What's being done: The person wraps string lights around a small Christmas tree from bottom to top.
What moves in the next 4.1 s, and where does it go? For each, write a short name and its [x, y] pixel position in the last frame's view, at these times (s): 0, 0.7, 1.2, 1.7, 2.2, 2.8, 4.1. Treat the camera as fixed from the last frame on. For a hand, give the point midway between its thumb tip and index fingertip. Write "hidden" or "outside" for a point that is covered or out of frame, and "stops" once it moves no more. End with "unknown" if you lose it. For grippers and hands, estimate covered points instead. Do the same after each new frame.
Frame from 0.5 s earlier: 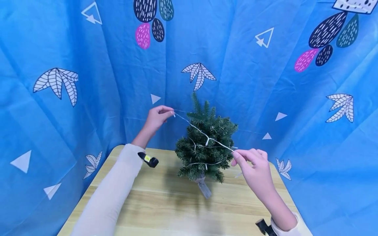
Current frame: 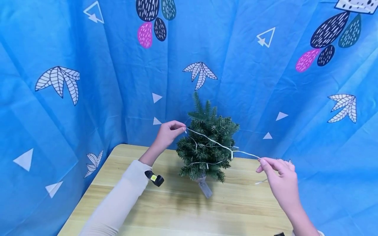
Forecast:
left hand: [183, 128] [195, 135] stops
right hand: [258, 162] [273, 146] [263, 131] [253, 116] [239, 110] [227, 116] [238, 116]

